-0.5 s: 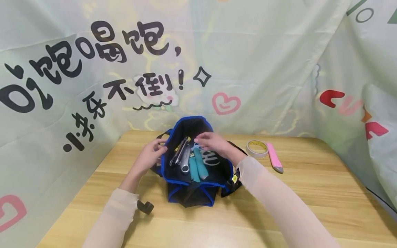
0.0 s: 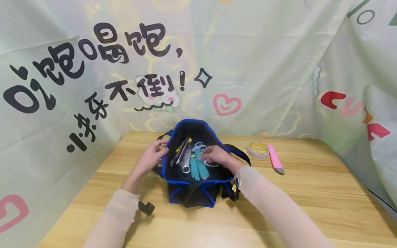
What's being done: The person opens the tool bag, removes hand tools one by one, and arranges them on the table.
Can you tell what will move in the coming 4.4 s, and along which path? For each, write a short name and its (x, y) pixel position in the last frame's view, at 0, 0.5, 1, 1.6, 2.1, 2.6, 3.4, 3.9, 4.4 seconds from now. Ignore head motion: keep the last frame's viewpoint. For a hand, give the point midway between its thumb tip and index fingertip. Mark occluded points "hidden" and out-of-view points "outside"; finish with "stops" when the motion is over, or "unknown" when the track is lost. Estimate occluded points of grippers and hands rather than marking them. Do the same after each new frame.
teal utility knife: (202, 165) (202, 165) (201, 165) (202, 153) (215, 144) (244, 141) (283, 148) (293, 157) (291, 159)
right hand: (204, 156) (204, 161) (202, 163) (205, 148) (218, 138) (247, 134) (286, 143) (297, 152) (295, 154)

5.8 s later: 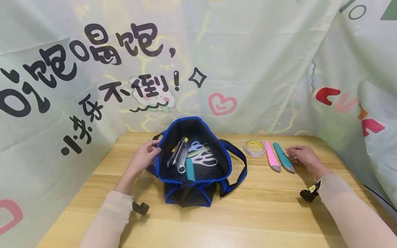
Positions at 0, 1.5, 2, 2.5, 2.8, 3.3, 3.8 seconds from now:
teal utility knife: (190, 169) (190, 169) (190, 169) (190, 169) (189, 170) (193, 168) (196, 157)
right hand: (291, 150) (219, 133) (194, 148) (192, 166) (193, 173) (193, 169) (200, 149)

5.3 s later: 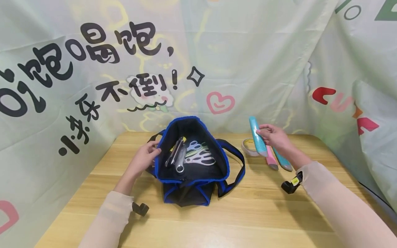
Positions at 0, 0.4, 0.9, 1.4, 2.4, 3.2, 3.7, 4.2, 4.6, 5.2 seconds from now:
teal utility knife: (257, 136) (277, 141) (293, 149) (295, 156) (292, 157) stops
right hand: (261, 129) (280, 131) (298, 142) (299, 148) (298, 151) (277, 134) (247, 131) (218, 128) (195, 132) (185, 146)

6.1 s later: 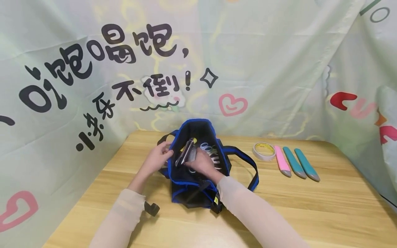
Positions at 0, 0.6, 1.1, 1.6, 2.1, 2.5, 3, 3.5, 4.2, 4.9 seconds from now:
silver utility knife: (192, 155) (196, 157) (197, 156) (203, 155) (207, 154) (212, 146) (230, 144) (257, 143) (290, 151) (309, 160)
right hand: (193, 158) (196, 162) (198, 160) (202, 159) (208, 152) (215, 146) (232, 142) (259, 141) (293, 150) unknown

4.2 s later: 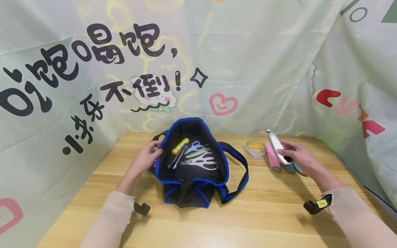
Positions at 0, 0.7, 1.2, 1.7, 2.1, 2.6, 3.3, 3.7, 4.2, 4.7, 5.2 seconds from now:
silver utility knife: (278, 148) (297, 156) (309, 161) stops

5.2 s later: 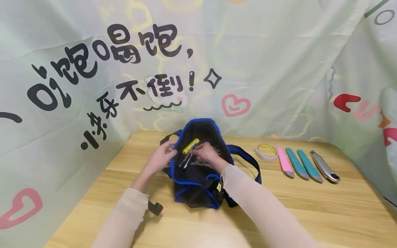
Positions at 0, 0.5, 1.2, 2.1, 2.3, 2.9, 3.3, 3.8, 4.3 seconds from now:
black and red utility knife: (188, 158) (188, 157) (186, 159) (195, 159) (197, 157) (202, 153) (209, 150) (223, 145) (250, 142)
right hand: (195, 153) (197, 151) (194, 148) (196, 155) (199, 153) (202, 148) (208, 146) (223, 139) (249, 134)

